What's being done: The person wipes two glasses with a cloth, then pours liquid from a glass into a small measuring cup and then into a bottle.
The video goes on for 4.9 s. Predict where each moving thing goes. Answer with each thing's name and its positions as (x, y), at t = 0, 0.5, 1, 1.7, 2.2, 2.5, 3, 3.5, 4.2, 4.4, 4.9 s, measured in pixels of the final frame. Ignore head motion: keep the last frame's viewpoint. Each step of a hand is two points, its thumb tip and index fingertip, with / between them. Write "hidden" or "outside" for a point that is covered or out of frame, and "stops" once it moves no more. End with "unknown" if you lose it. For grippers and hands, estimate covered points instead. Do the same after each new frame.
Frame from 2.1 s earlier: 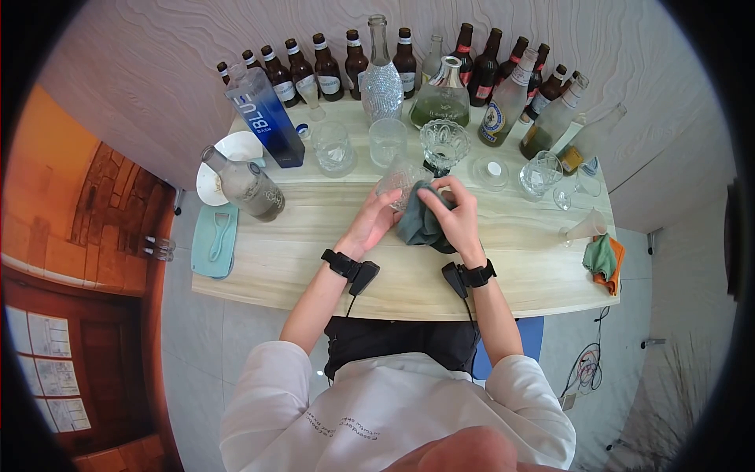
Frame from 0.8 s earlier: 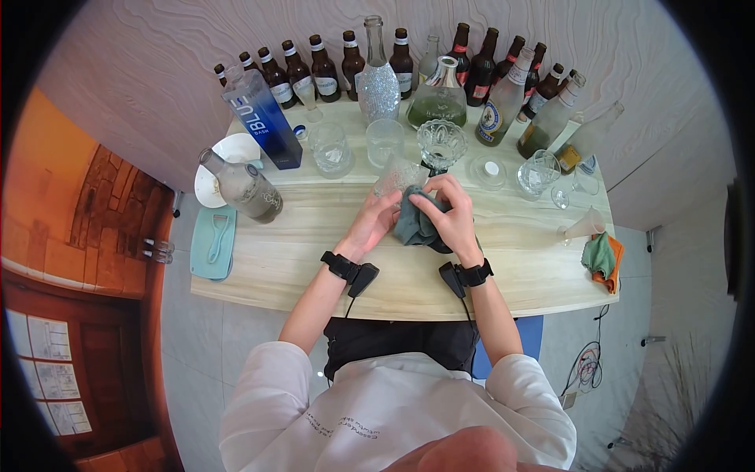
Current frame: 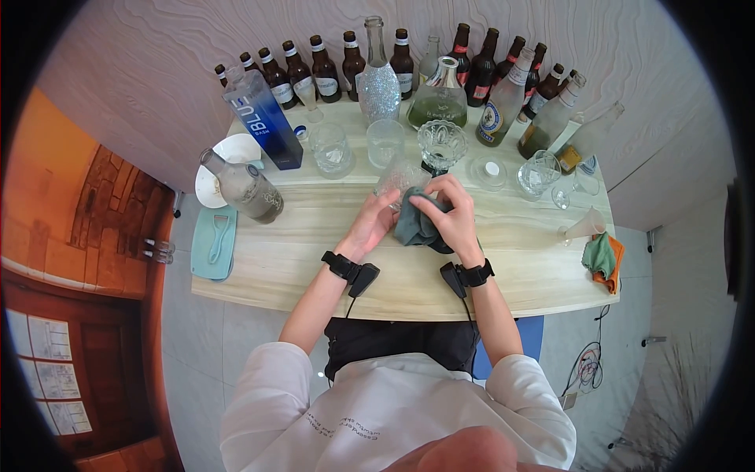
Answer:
dark gray-green cloth: (419, 221) (419, 222) (429, 216) (429, 215) (427, 218) (432, 218) (428, 218) (427, 225) (428, 218) (437, 214) (427, 219)
left hand: (393, 190)/(407, 182) (383, 180)/(400, 173) (393, 188)/(407, 179) (377, 178)/(403, 176) (374, 179)/(393, 175) (392, 184)/(402, 172) (383, 183)/(399, 165) (383, 184)/(392, 162) (366, 177)/(381, 157) (389, 186)/(401, 166) (367, 176)/(388, 160)
right hand: (416, 200)/(429, 195) (414, 204)/(426, 198) (431, 188)/(440, 187) (431, 186)/(439, 185) (427, 188)/(435, 189) (426, 192)/(430, 188) (427, 192)/(434, 188) (412, 209)/(418, 200) (423, 194)/(431, 189) (436, 185)/(444, 182) (424, 193)/(430, 188)

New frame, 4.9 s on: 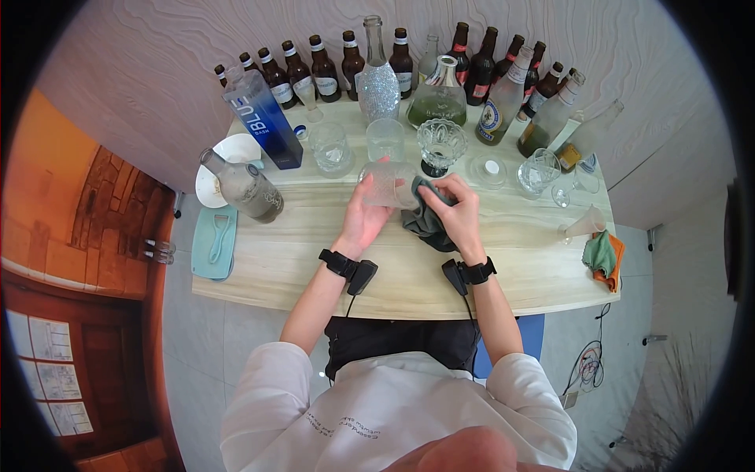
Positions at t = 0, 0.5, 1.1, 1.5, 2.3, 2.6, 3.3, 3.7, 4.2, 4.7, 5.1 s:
left hand: (367, 175)/(387, 159) (366, 174)/(387, 164) (378, 178)/(399, 175) (370, 179)/(396, 176) (366, 171)/(393, 162) (386, 189)/(397, 171) (398, 195)/(402, 173) (388, 185)/(395, 169) (391, 186)/(402, 174) (393, 192)/(400, 173) (382, 183)/(399, 173)
right hand: (423, 192)/(430, 186) (411, 207)/(415, 200) (422, 196)/(429, 189) (424, 191)/(432, 187) (407, 213)/(415, 206) (423, 193)/(431, 187) (428, 188)/(435, 185) (412, 203)/(421, 197) (421, 194)/(431, 191) (427, 188)/(435, 185) (408, 206)/(419, 200)

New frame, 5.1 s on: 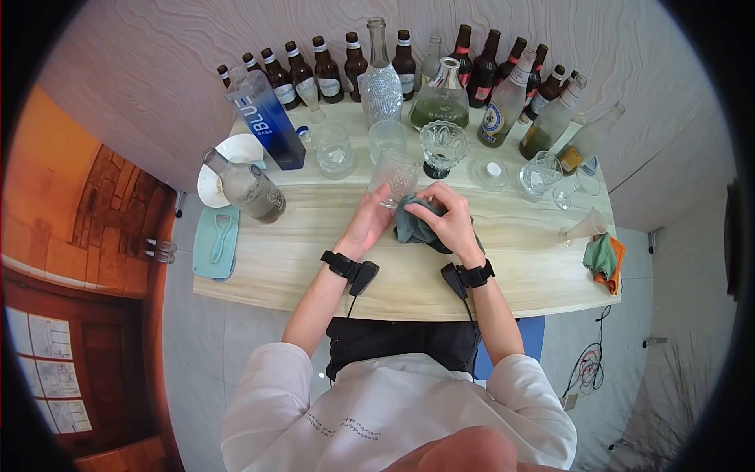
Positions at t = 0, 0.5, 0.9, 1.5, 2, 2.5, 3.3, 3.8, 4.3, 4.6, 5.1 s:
textured glass tumbler: (394, 178) (402, 184) (404, 190) (397, 178) (403, 189) (398, 183) (398, 187) (399, 184) (399, 187) (391, 186) (404, 200)
left hand: (384, 185)/(401, 175) (395, 191)/(402, 174) (402, 197)/(410, 180) (384, 182)/(407, 180) (394, 189)/(408, 180) (396, 194)/(401, 175) (395, 193)/(400, 173) (399, 197)/(401, 173) (393, 195)/(393, 169) (375, 183)/(387, 163) (395, 185)/(405, 167)
right hand: (411, 208)/(421, 201) (426, 193)/(434, 192) (429, 191)/(438, 190) (408, 216)/(421, 210) (427, 192)/(437, 190) (420, 197)/(431, 193) (425, 193)/(434, 190) (421, 195)/(432, 192) (434, 186)/(437, 188) (430, 189)/(435, 189) (428, 191)/(438, 189)

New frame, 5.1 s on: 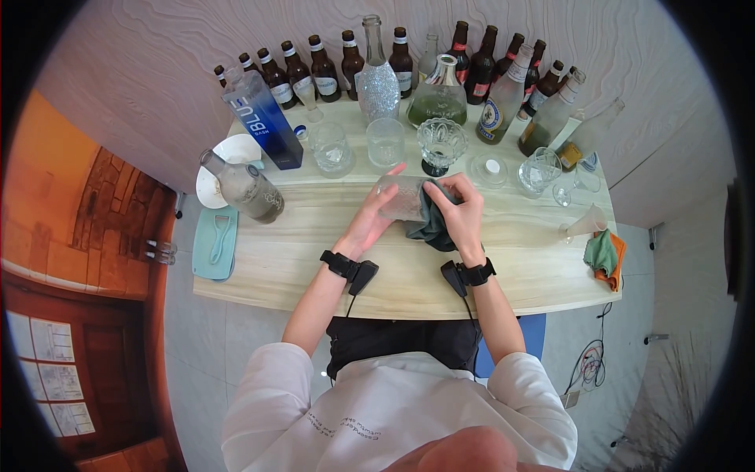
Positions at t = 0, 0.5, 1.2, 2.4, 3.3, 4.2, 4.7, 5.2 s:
textured glass tumbler: (402, 198) (395, 190) (410, 204) (500, 154) (494, 156) stops
cut-crystal glass tumbler: (539, 171) (539, 171) (539, 171) (539, 171) (539, 171) (543, 166) (557, 166) (420, 182)
dark gray-green cloth: (433, 217) (432, 215) (445, 221) (514, 243) (514, 241) (525, 241) (519, 239) (494, 230)
left hand: (393, 183)/(403, 165) (375, 180)/(392, 167) (417, 215)/(417, 185) (515, 176)/(494, 137) (506, 191)/(475, 147) (554, 185)/(536, 153) (567, 192)/(555, 150) (421, 191)/(422, 151)
right hand: (426, 189)/(436, 187) (429, 187)/(436, 186) (434, 190)/(442, 189) (532, 214)/(528, 217) (542, 212)/(538, 215) (554, 213)/(548, 216) (546, 213)/(543, 217) (498, 208)/(502, 210)

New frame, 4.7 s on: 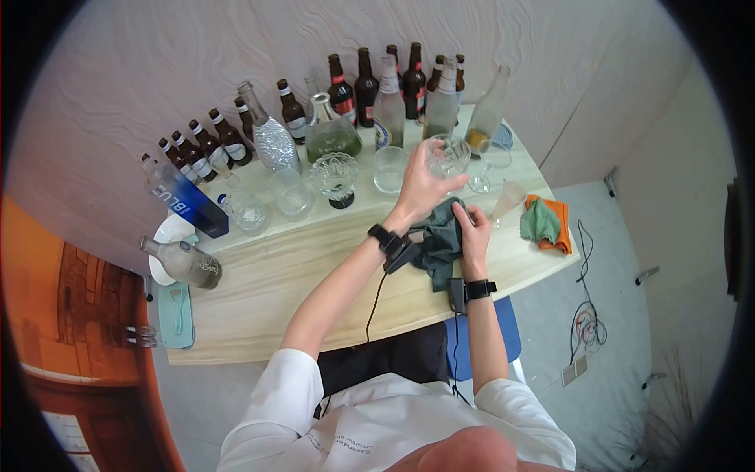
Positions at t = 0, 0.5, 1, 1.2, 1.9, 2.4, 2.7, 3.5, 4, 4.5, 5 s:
cut-crystal glass tumbler: (446, 158) (305, 222) (286, 231) (296, 229) (288, 224) (306, 231) (296, 228) (301, 224) (300, 225) (299, 225) (309, 228)
dark gray-green cloth: (438, 241) (392, 242) (319, 253) (324, 256) (327, 258) (331, 251) (329, 255) (327, 259) (328, 254) (324, 261) (331, 249)
left hand: (464, 180)/(441, 144) (303, 229)/(306, 192) (285, 237)/(292, 206) (297, 234)/(295, 210) (281, 233)/(296, 206) (291, 233)/(310, 209) (292, 234)/(305, 210) (287, 229)/(307, 211) (282, 227)/(305, 207) (287, 228)/(304, 210) (312, 240)/(304, 217)
right hand: (457, 206)/(457, 211) (388, 220)/(394, 221) (311, 238)/(319, 231) (316, 238)/(324, 231) (319, 241)/(327, 234) (329, 219)/(334, 216) (322, 231)/(330, 228) (317, 240)/(329, 237) (322, 227)/(330, 225) (312, 244)/(325, 237) (328, 220)/(337, 220)

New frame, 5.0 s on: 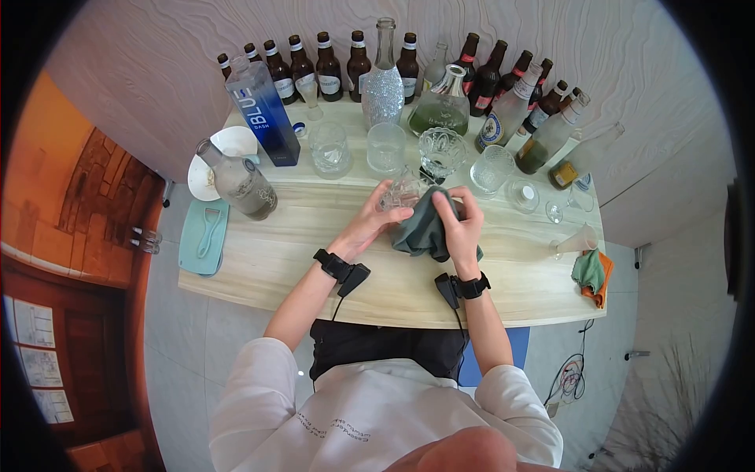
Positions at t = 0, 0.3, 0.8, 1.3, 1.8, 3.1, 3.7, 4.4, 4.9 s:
left hand: (406, 210)/(395, 180) (397, 194)/(400, 170) (398, 197)/(404, 178) (391, 189)/(399, 174) (403, 200)/(410, 183) (394, 193)/(404, 178) (377, 178)/(410, 179) (383, 183)/(412, 182) (387, 188)/(418, 191)
right hand: (434, 197)/(441, 200) (422, 204)/(430, 204) (424, 202)/(431, 203) (412, 212)/(423, 209) (441, 193)/(444, 194) (421, 204)/(429, 203) (421, 207)/(429, 200) (434, 197)/(443, 195) (451, 189)/(457, 192)

